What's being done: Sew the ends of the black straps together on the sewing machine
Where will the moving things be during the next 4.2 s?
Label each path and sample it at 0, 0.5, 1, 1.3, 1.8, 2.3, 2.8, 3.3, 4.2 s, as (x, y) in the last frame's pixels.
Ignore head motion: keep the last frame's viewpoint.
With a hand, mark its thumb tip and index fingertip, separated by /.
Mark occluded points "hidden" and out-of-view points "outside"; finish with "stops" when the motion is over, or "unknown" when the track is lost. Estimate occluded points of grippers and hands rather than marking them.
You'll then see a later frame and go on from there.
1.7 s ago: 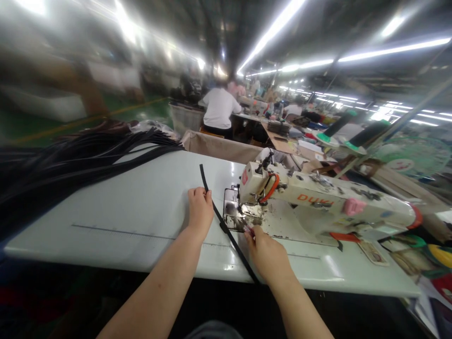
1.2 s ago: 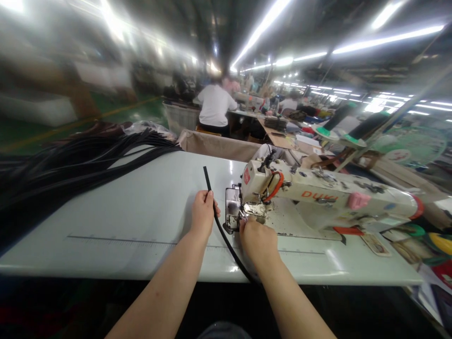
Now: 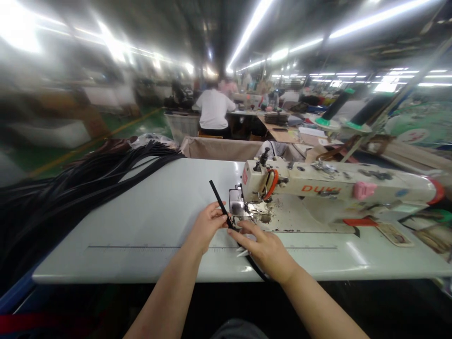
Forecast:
black strap: (232, 227) (227, 227) (239, 220) (246, 218) (249, 221) (248, 221) (248, 220) (251, 225) (253, 226)
metal thread snips: (243, 252) (242, 250) (241, 248) (247, 246) (251, 245) (249, 242) (247, 238) (255, 250) (255, 249)
left hand: (231, 215)/(226, 203) (233, 225)/(231, 223) (239, 211)/(236, 214) (241, 210)/(239, 214) (238, 214)/(241, 211) (235, 216)/(239, 212) (235, 216)/(240, 211) (235, 216)/(241, 211) (228, 208)/(233, 206)
right hand: (250, 241)/(232, 232) (236, 253)/(226, 247) (248, 242)/(237, 232) (254, 240)/(243, 231) (255, 236)/(246, 229) (255, 235)/(246, 227) (255, 234)/(246, 228) (250, 252)/(250, 236) (249, 251)/(250, 234)

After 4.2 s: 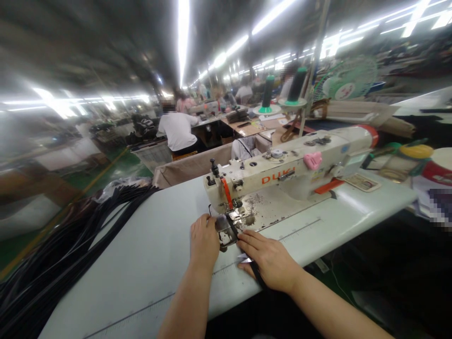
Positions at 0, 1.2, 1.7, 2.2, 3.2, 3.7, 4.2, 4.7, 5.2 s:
black strap: (236, 234) (237, 236) (249, 258) (248, 256) (249, 260) (246, 255) (233, 231) (231, 225) (227, 217)
metal thread snips: (244, 259) (245, 257) (265, 234) (271, 149) (284, 220) stops
left hand: (211, 226)/(216, 221) (225, 244)/(236, 232) (225, 244)/(235, 231) (224, 244)/(235, 231) (233, 243)/(236, 231) (240, 246)/(236, 230) (229, 247)/(237, 231) (231, 242)/(235, 229) (223, 237)/(232, 224)
right hand: (240, 264)/(235, 244) (241, 262)/(236, 247) (268, 229)/(254, 220) (271, 147)/(266, 148) (279, 216)/(278, 222) (278, 213)/(279, 222) stops

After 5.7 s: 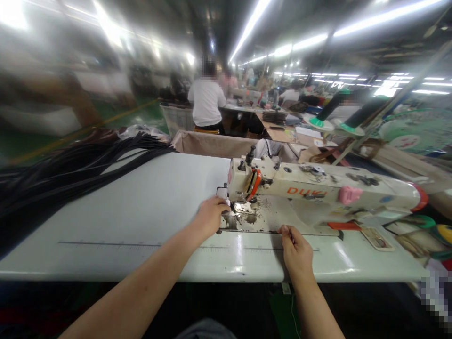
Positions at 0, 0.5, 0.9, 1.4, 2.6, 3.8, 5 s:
black strap: (230, 172) (227, 171) (218, 172) (211, 173) (209, 185) (192, 209) (177, 223)
left hand: (219, 212)/(230, 208) (230, 198)/(236, 194) (227, 200)/(231, 198) (224, 203)/(226, 204) (230, 220)/(231, 216) (235, 241)/(233, 224) (235, 239)/(232, 220)

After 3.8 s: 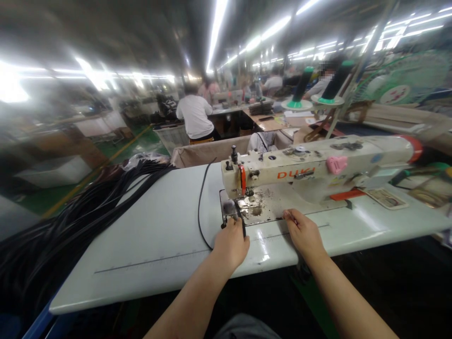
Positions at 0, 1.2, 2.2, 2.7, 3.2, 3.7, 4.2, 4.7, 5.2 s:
black strap: (199, 217) (189, 232) (182, 260) (242, 260) (252, 265) (253, 262) (255, 257) (255, 256) (248, 250)
metal thread snips: (292, 218) (293, 219) (293, 219) (292, 218) (292, 219) (291, 220) (267, 244) (269, 235) (261, 298)
left hand: (245, 235)/(240, 221) (245, 234)/(239, 217) (243, 235)/(239, 217) (244, 234)/(239, 217) (248, 235)/(241, 217) (253, 236)/(250, 229) (260, 261)/(257, 258) (249, 258)/(246, 266) (255, 257)/(251, 267)
right hand: (285, 213)/(286, 221) (285, 213)/(286, 222) (286, 215)/(288, 224) (285, 214)/(287, 223) (284, 214)/(285, 222) (284, 215)/(284, 221) (257, 245)/(256, 240) (255, 236)/(259, 244) (255, 277)/(248, 275)

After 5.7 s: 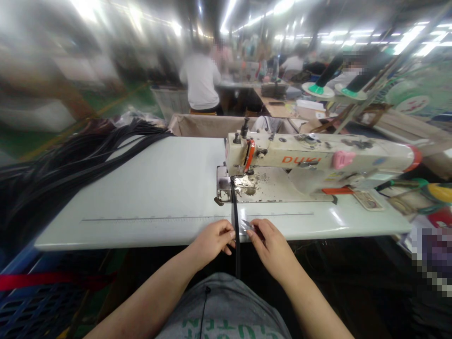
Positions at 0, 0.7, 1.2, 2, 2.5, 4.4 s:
metal thread snips: (249, 226) (242, 227) (245, 229) (239, 235) (263, 231) outside
left hand: (242, 232)/(233, 237) (244, 234)/(233, 239) (240, 235)/(231, 240) (234, 235)/(230, 241) (214, 274)/(224, 259) unknown
right hand: (250, 231)/(250, 228) (245, 229)/(243, 229) (248, 227)/(246, 231) (244, 236)/(245, 238) (258, 228)/(266, 237) (441, 319)/(438, 329)

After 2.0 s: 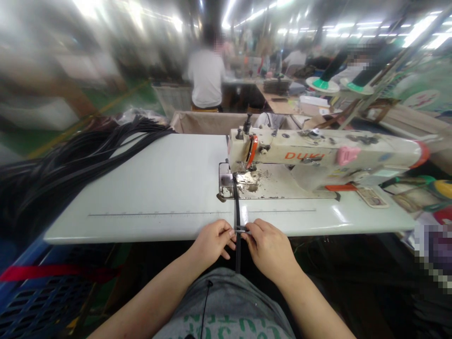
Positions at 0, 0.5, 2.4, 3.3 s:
black strap: (238, 226) (238, 226) hidden (239, 197)
metal thread snips: (242, 231) (266, 226) outside (332, 284)
left hand: (236, 231)/(233, 236) (216, 269)/(226, 254) unknown
right hand: (246, 231)/(247, 234) (260, 224)/(268, 233) (444, 315)/(440, 325) (326, 269)/(327, 274)

